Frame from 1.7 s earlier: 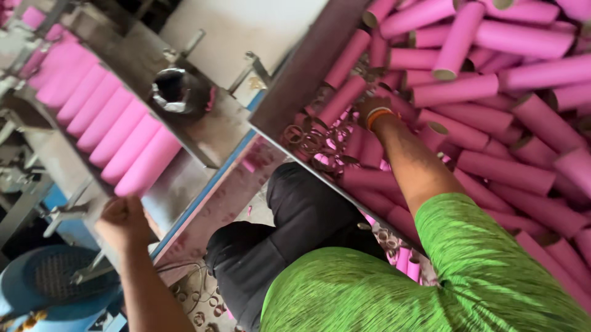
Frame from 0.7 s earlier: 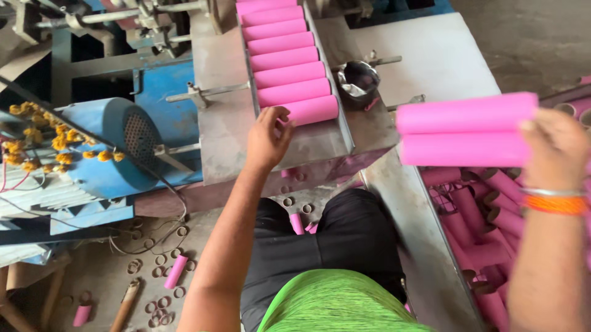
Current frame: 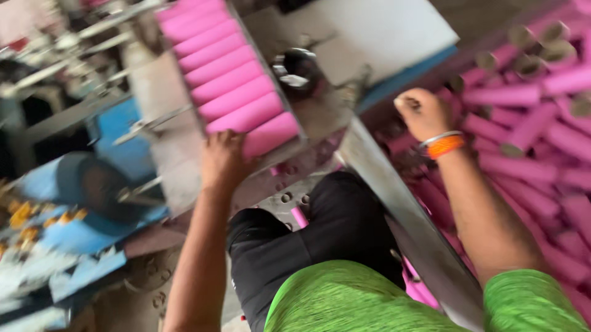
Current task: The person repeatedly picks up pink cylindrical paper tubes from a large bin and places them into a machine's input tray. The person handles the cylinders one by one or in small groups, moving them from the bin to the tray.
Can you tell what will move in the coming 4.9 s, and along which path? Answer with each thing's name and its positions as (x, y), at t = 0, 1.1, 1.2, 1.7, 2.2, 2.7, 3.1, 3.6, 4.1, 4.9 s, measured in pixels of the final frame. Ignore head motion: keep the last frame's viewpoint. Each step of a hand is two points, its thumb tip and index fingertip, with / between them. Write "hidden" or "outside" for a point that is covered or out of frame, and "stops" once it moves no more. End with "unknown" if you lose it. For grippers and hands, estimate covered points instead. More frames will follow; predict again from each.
pair of pink paper tubes: (259, 124) (233, 106) (233, 110) (246, 117) (237, 88) stops
pair of pink paper tubes: hidden (444, 196) (448, 194) (390, 118) (293, 133) (267, 138) (259, 124) (241, 129) (237, 109) (244, 111)
pair of pink paper tubes: hidden hidden hidden hidden hidden hidden hidden (512, 193) (503, 185) (460, 144)
left hand: (256, 159)/(243, 134) (240, 144)/(224, 129) (245, 147)/(228, 130) (265, 153)/(240, 130) (270, 168)/(244, 139) (263, 170)/(256, 147) (250, 141)/(235, 121) (222, 143)/(210, 126) (223, 142)/(212, 129) (240, 149)/(220, 134)
right hand: (397, 100)/(401, 98) (452, 222)/(454, 219) (470, 204)/(470, 200) (437, 112)/(431, 110) (328, 112)/(328, 87) (324, 114)/(316, 109) (476, 174)/(477, 166) (447, 221)/(468, 216) (550, 194)/(565, 185) (504, 145)/(517, 135)

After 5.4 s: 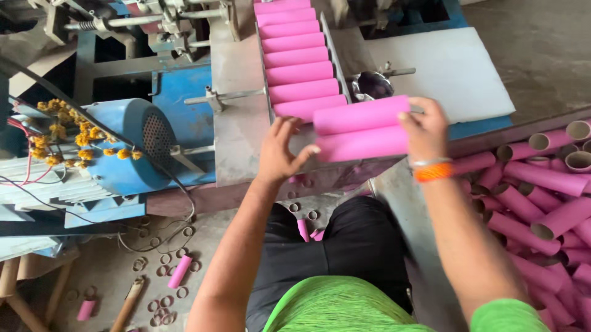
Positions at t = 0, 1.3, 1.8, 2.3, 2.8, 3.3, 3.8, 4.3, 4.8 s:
pair of pink paper tubes: (362, 129) hidden hidden (291, 83) stops
pair of pink paper tubes: hidden outside outside (527, 204) (358, 126) (304, 119) (278, 112) (265, 111) (274, 111)
pair of pink paper tubes: hidden hidden hidden hidden hidden hidden (504, 268) (509, 277) (483, 256)
right hand: (398, 116)/(409, 100) outside outside (575, 220)/outside (402, 115)/(411, 103) (394, 128)/(402, 124) (505, 272)/(512, 271) (523, 279)/(549, 281) (507, 265)/(507, 257)

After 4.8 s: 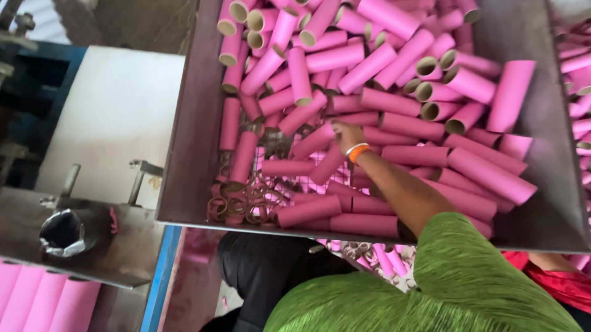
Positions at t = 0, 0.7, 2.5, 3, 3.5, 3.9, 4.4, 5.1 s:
pair of pink paper tubes: (86, 304) (81, 301) (25, 301) (25, 301) (25, 301) (25, 301) (25, 301) hidden
pair of pink paper tubes: (321, 150) (120, 243) hidden (74, 316) (34, 322) stops
pair of pink paper tubes: hidden hidden hidden (364, 136) (181, 180) (118, 286) (95, 310) (87, 317)
right hand: (338, 131)/(332, 127) (121, 205)/(104, 193) (385, 124)/(384, 122) (379, 131)/(381, 125) (183, 144)/(174, 128) (122, 237)/(112, 229) (199, 182)/(199, 175) (284, 169)/(286, 167)

